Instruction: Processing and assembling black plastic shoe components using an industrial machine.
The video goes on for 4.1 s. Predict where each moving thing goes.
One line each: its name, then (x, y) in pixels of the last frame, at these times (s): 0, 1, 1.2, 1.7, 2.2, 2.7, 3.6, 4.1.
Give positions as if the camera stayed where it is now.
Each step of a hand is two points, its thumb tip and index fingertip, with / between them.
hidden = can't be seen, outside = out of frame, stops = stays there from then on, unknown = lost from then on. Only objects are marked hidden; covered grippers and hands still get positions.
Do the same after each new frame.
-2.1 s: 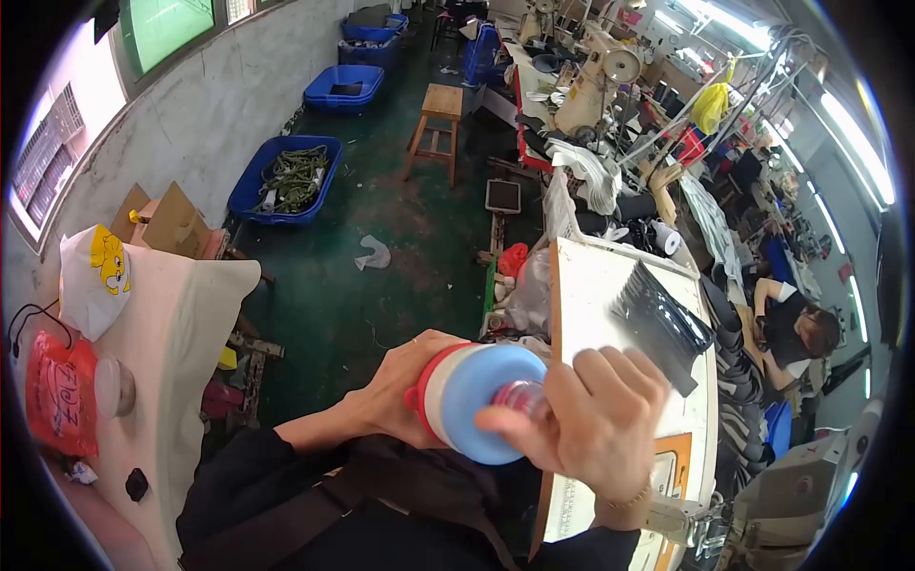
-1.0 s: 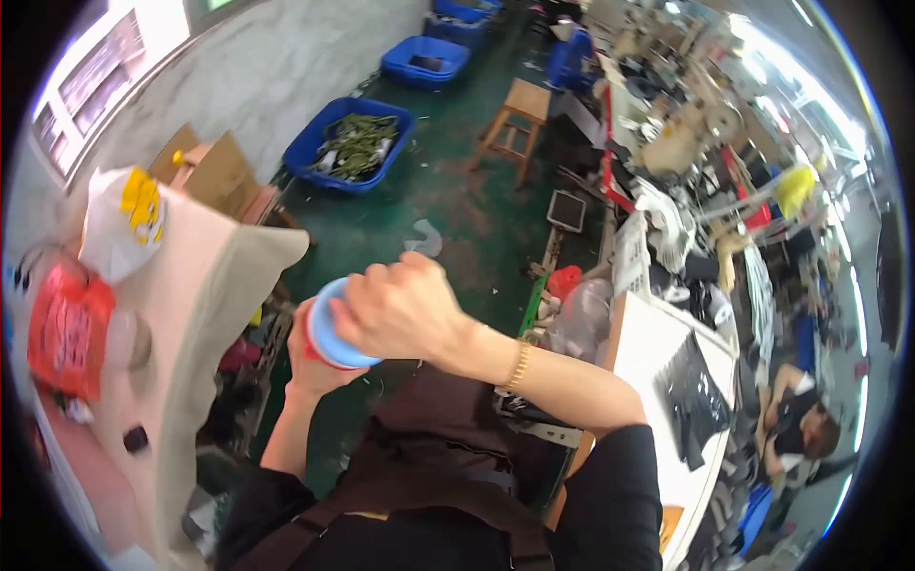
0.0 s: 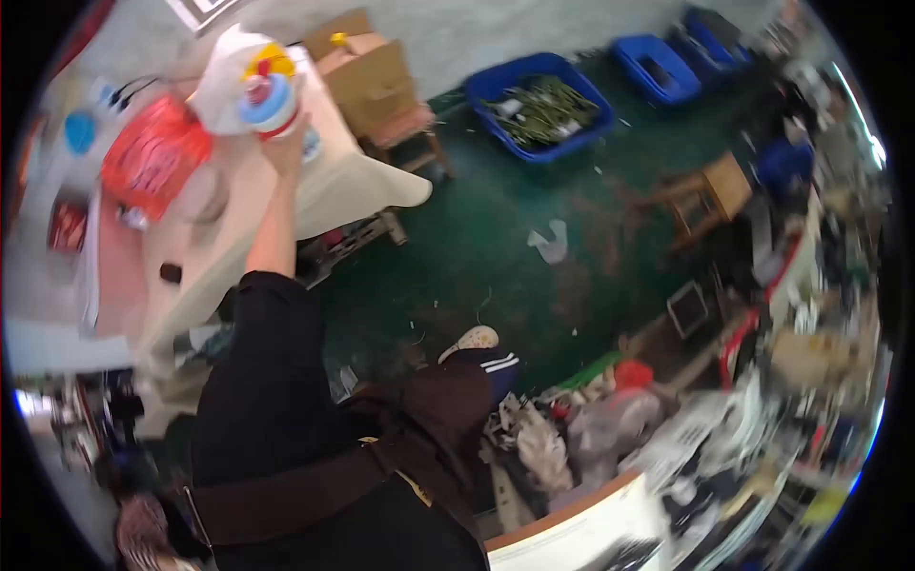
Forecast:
stack of black strips with white tips: (629, 558) (762, 243) (786, 157) (782, 107) (792, 89) (787, 68) stops
left hand: (306, 117)/(263, 116) (573, 156)/(558, 160) (555, 121)/(552, 126) (656, 59)/(653, 61) (734, 53)/(732, 54) (746, 53)/(744, 53) (775, 53)/(774, 55) (783, 67)/(783, 69)
right hand: (660, 504)/(681, 489) (791, 295)/(792, 298) (805, 186)/(803, 188) (795, 123)/(795, 128) (800, 100)/(800, 102) (798, 77)/(798, 78) (797, 63)/(799, 65) (794, 60)/(794, 61)

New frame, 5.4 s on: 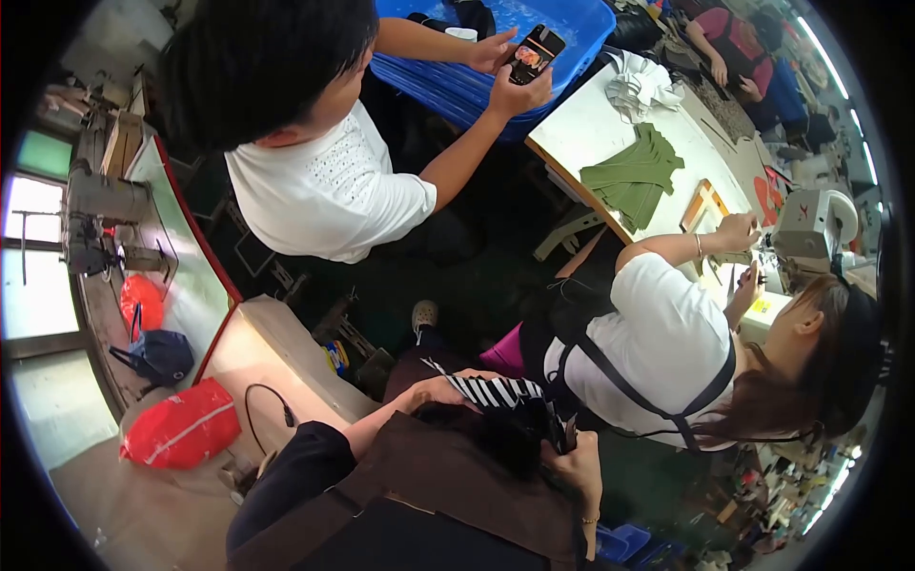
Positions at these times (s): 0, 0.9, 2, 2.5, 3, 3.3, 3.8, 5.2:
stack of black strips with white tips: (508, 417) (460, 411) (457, 414) (456, 415) (456, 416) (457, 414) stops
left hand: (483, 400)/(508, 384) (450, 387)/(476, 379) unknown
right hand: (546, 449)/(557, 449) (491, 452)/(499, 450) (489, 461)/(497, 455) unknown

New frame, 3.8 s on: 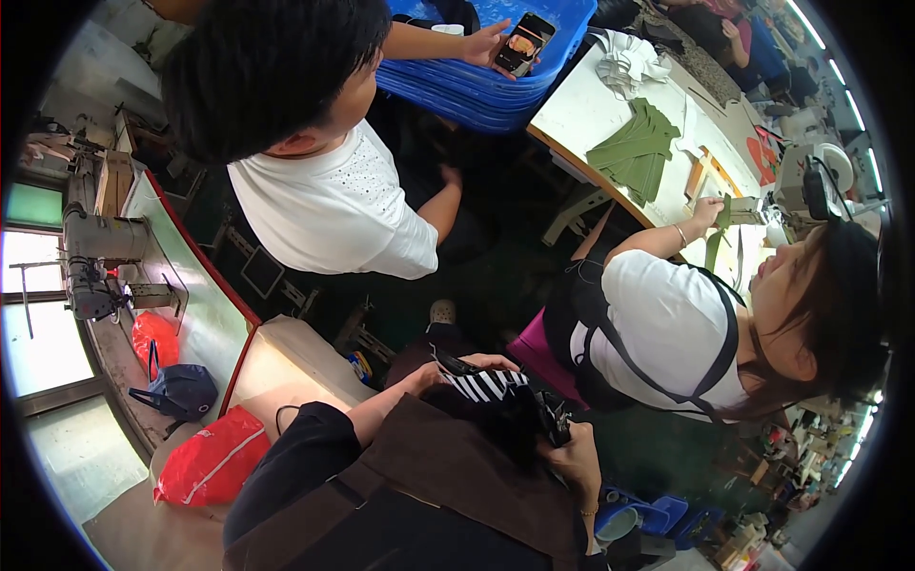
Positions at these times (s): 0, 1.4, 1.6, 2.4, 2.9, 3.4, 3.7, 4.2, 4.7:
stack of black strips with white tips: (503, 405) (502, 400) (500, 400) (491, 397) (475, 400) (467, 417) (417, 412) (291, 340) (279, 342)
right hand: (542, 446)/(549, 440) (542, 443)/(548, 434) (541, 442)/(547, 435) (533, 439)/(540, 432) (516, 444)/(520, 435) (524, 441)/(527, 433) (473, 443)/(480, 437) (325, 380)/(339, 378) (300, 383)/(309, 373)

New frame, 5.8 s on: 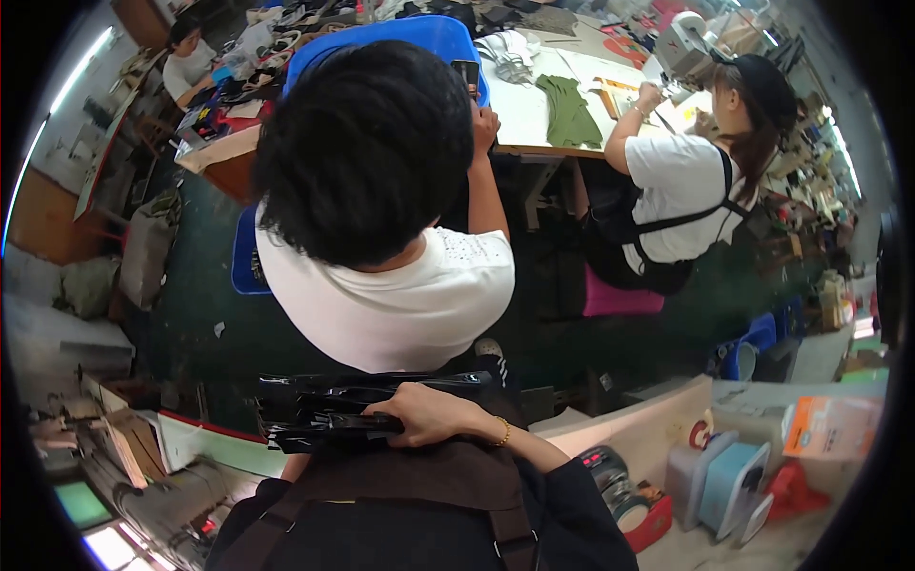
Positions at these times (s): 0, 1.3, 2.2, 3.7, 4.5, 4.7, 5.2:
stack of black strips with white tips: (350, 408) (195, 343) (133, 279) (167, 221) (165, 216) stops
left hand: (313, 393)/(302, 385) (226, 308)/(244, 300) (139, 310)/(149, 302) (157, 238)/(176, 232) stops
right hand: (398, 436)/(372, 421) (195, 352)/(196, 345) (129, 283)/(134, 280) (169, 234)/(175, 230) (168, 227)/(173, 226) stops

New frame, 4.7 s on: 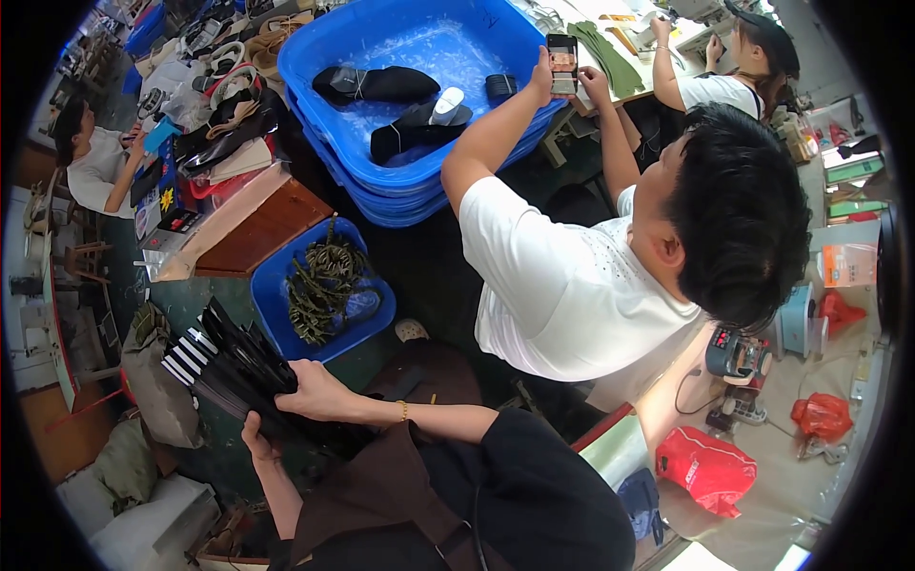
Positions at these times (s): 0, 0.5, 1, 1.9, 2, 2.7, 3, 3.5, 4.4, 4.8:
stack of black strips with white tips: (246, 380) (242, 380) (242, 380) (205, 448) (194, 455) (133, 426) (82, 365) (65, 303) (58, 223) (52, 230)
left hand: (252, 413)/(264, 388) (247, 413)/(260, 387) (249, 412)/(260, 387) (223, 471)/(230, 451) (214, 479)/(219, 459) (142, 447)/(142, 431) (87, 384)/(89, 372) (63, 315)/(69, 312) (56, 220)/(60, 217) (51, 230)/(53, 226)
right hand: (286, 400)/(283, 390) (279, 396)/(277, 388) (279, 396)/(281, 390) (222, 459)/(225, 453) (209, 466)/(211, 460) (130, 417)/(131, 413) (79, 352)/(81, 350) (64, 288)/(65, 287) (55, 219)/(59, 212) (66, 186)/(69, 187)

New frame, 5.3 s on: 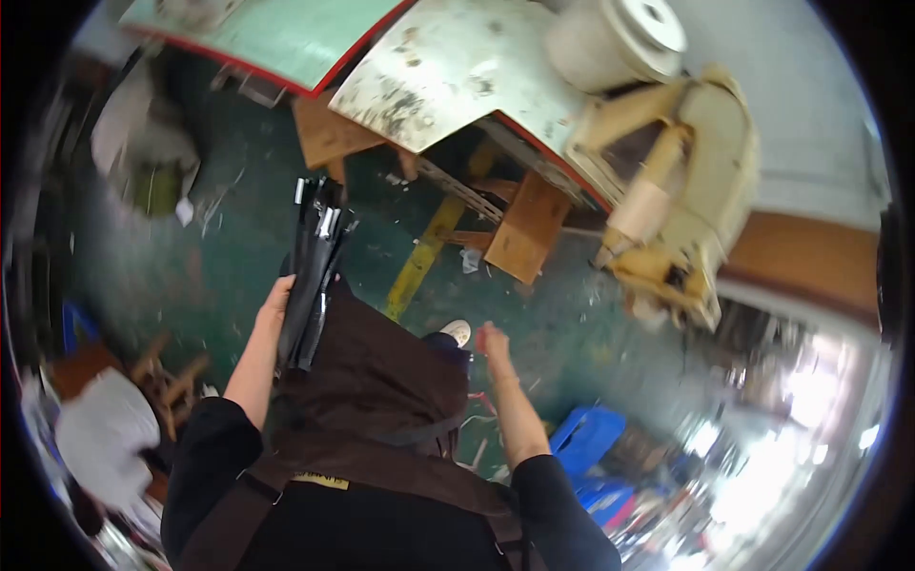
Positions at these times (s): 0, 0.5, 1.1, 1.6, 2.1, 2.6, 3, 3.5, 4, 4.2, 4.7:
stack of black strips with white tips: (315, 274) (378, 319) (363, 295) (389, 282) (442, 249) (473, 238) (489, 177) (479, 229) (495, 297) (474, 280) (457, 268)
wooden stool: (523, 228) (526, 230) (454, 301) (462, 292) hidden hidden hidden hidden hidden hidden hidden
left hand: (310, 283)/(335, 281) (372, 339)/(383, 324) (358, 324)/(367, 301) (387, 312)/(396, 285) (436, 274)/(447, 249) (420, 262)/(443, 234) (377, 225)/(387, 219) (393, 249)/(396, 252) (498, 295)/(496, 271) (470, 271)/(475, 253) (451, 237)/(458, 230)
right hand: (494, 322)/(488, 331) (562, 220)/(549, 228) (464, 288)/(478, 289) (441, 320)/(448, 315) (487, 267)/(487, 265) (465, 269)/(468, 245) (480, 219)/(480, 198) (472, 272)/(483, 249) (492, 321)/(488, 307) (511, 309)/(492, 303) (527, 289)/(512, 286)

